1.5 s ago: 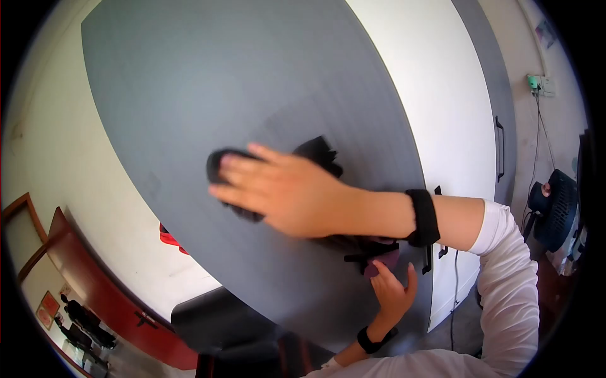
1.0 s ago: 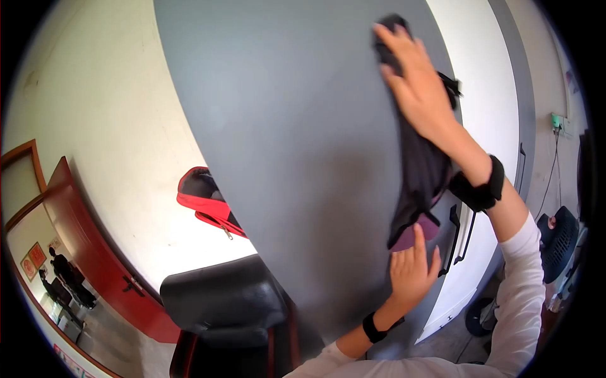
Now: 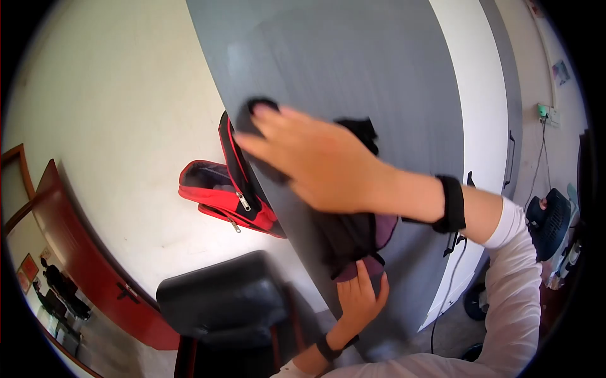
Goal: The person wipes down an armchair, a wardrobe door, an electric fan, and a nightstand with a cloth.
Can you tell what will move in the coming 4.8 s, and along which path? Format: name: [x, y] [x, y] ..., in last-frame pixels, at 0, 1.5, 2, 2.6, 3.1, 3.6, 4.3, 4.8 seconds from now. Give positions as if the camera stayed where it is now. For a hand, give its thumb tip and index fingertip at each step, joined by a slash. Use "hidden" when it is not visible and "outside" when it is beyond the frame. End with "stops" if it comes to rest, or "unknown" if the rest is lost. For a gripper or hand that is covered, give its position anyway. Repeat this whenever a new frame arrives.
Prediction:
dark gray and purple cloth: [341, 215] [300, 221] [376, 125] [399, 124] [412, 135] [414, 157] [382, 126] [385, 159]
left hand: [384, 275]/[358, 259] [351, 259]/[306, 240] [409, 173]/[360, 160] [415, 188]/[382, 169] [415, 199]/[381, 177] [415, 206]/[383, 183] [411, 204]/[382, 181] [394, 215]/[359, 193]
right hand: [290, 164]/[255, 133] [246, 157]/[219, 110] [355, 56]/[337, 19] [356, 53]/[334, 15] [381, 67]/[361, 36] [395, 94]/[375, 65] [342, 45]/[320, 10] [362, 75]/[342, 44]

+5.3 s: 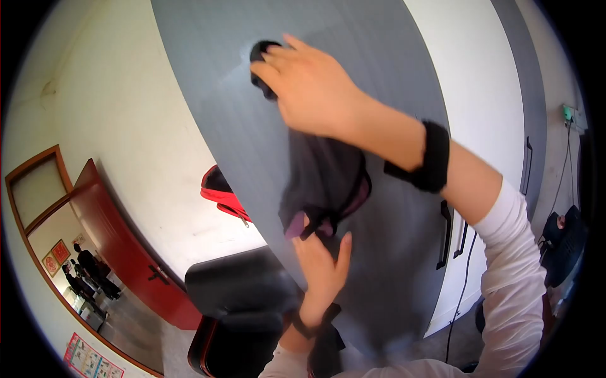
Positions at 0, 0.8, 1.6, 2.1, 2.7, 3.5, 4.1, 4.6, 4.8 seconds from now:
dark gray and purple cloth: [320, 159] [313, 154] [368, 238] [362, 225] [344, 184] [350, 190] [306, 192] [317, 251] [378, 292]
left hand: [347, 231]/[311, 211] [353, 241]/[318, 220] [380, 277]/[358, 266] [379, 269]/[353, 251] [373, 258]/[344, 240] [375, 253]/[347, 240] [352, 247]/[314, 232] [335, 271]/[309, 259] [377, 308]/[359, 290]
right hand: [287, 90]/[264, 71] [274, 83]/[250, 66] [354, 192]/[333, 170] [330, 177]/[311, 161] [317, 119]/[296, 103] [302, 126]/[278, 112] [271, 129]/[238, 113] [293, 209]/[271, 191] [393, 301]/[384, 284]

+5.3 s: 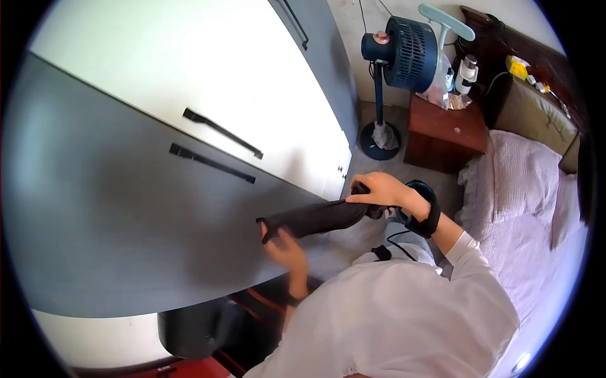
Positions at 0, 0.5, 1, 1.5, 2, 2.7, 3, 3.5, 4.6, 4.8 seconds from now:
dark gray and purple cloth: [320, 217] [317, 134] [241, 54] [245, 59] [264, 74] [287, 72] [287, 112] [294, 88] [231, 98] [252, 108]
left hand: [279, 230]/[262, 224] [298, 147]/[273, 147] [256, 91]/[240, 72] [268, 105]/[256, 84] [281, 111]/[271, 91] [291, 95]/[285, 75] [297, 151]/[288, 133] [303, 113]/[296, 98] [257, 117]/[219, 126] [274, 134]/[246, 134]
right hand: [350, 200]/[357, 190] [355, 122]/[341, 104] [229, 52]/[214, 25] [243, 51]/[226, 28] [265, 72]/[253, 47] [290, 54]/[291, 33] [284, 102]/[283, 81] [296, 72]/[292, 52] [230, 92]/[218, 73] [251, 104]/[239, 86]

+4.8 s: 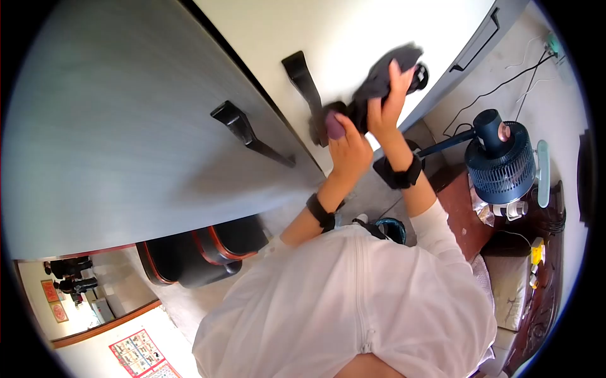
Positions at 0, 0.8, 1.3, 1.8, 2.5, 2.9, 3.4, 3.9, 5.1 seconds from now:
dark gray and purple cloth: [366, 93] [287, 140] [299, 145] [383, 154] [449, 77] [459, 44] [485, 47] [436, 100] [389, 197]
left hand: [355, 132]/[332, 112] [289, 165]/[255, 152] [305, 162]/[275, 158] [363, 192]/[363, 173] [414, 129]/[409, 99] [440, 105]/[438, 76] [484, 78]/[468, 39] [444, 117]/[440, 96] [376, 164]/[381, 166]
right hand: [371, 90]/[382, 61] [304, 148]/[293, 133] [305, 153]/[306, 134] [400, 132]/[411, 105] [473, 45]/[490, 30] [467, 39]/[486, 26] [485, 48]/[497, 27] [434, 102]/[437, 94] [396, 227]/[400, 224]

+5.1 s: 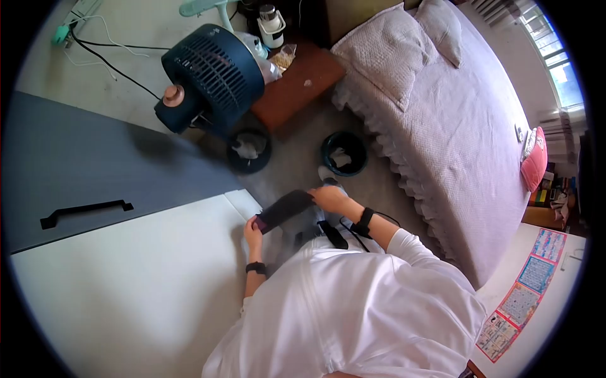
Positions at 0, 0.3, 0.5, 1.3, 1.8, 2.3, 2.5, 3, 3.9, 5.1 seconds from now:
dark gray and purple cloth: [284, 208] [275, 203] [275, 198] [271, 143] [235, 72] [212, 66] [195, 68] [179, 68] [228, 93] [251, 100]
left hand: [255, 223]/[255, 216] [246, 220]/[247, 212] [244, 213]/[246, 205] [261, 155]/[250, 149] [201, 123]/[188, 122] [223, 79]/[212, 72] [183, 100]/[171, 97] [174, 86]/[165, 88] [169, 78]/[165, 82] [176, 80]/[170, 84]
right hand: [314, 201]/[311, 195] [303, 195]/[296, 185] [298, 186]/[290, 176] [264, 116]/[236, 114] [269, 45]/[251, 22] [233, 74]/[214, 59] [211, 83]/[191, 57] [174, 60]/[161, 52] [250, 101]/[228, 90] [273, 93]/[252, 82]

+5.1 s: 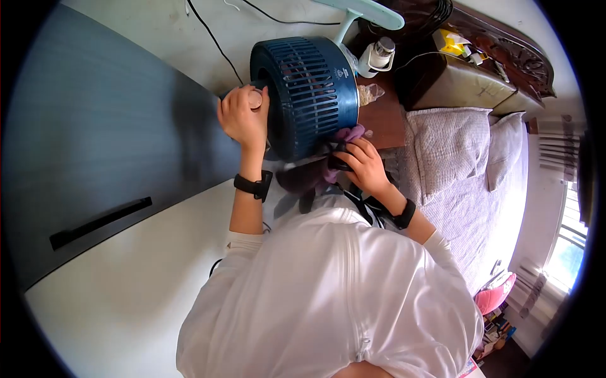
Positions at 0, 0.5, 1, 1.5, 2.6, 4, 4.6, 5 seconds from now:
dark gray and purple cloth: [324, 165] [314, 140] [295, 156] [268, 126] [247, 85] [253, 82] [240, 143] [221, 131]
left hand: [262, 88]/[253, 89] [314, 170]/[310, 159] [273, 176]/[271, 165] [259, 104]/[252, 86] [248, 119]/[226, 106] [225, 90]/[223, 87] [247, 145]/[235, 138] [239, 145]/[230, 139]
right hand: [347, 172]/[338, 152] [332, 170]/[321, 134] [308, 183]/[293, 159] [276, 170]/[267, 135] [213, 112]/[219, 88] [229, 112]/[241, 82] [245, 168]/[237, 155] [242, 151]/[241, 133]

